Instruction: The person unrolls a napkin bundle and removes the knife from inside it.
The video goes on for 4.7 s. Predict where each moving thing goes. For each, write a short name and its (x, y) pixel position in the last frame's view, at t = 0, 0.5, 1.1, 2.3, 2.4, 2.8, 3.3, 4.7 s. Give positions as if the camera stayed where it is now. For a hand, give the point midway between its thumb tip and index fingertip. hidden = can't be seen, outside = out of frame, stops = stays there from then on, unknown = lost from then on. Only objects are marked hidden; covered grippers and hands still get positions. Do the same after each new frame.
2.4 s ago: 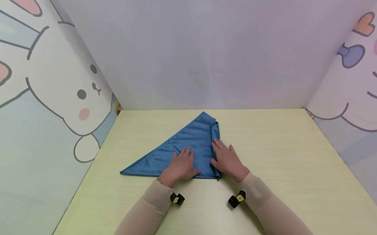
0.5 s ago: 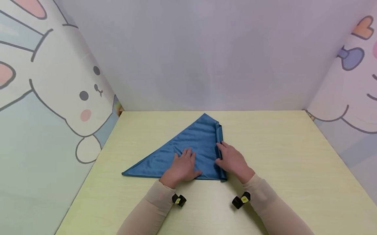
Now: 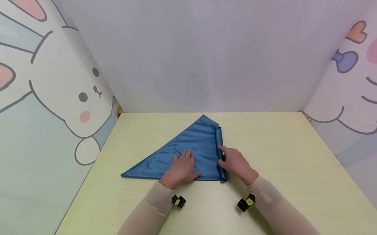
right hand: (220, 155) (222, 157) (226, 158) (218, 157) (218, 157) (221, 157) (223, 155) (229, 153)

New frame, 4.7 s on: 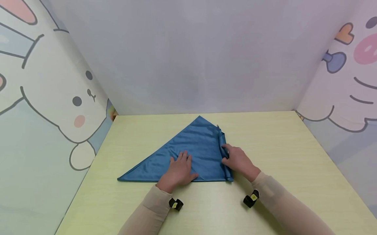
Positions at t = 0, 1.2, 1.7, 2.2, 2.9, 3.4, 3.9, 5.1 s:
silver table knife: (219, 129) (223, 131) (223, 131) (223, 131) (224, 131) (224, 131) (225, 131) (229, 134)
right hand: (225, 153) (230, 156) (230, 156) (226, 157) (225, 159) (227, 158) (229, 157) (238, 157)

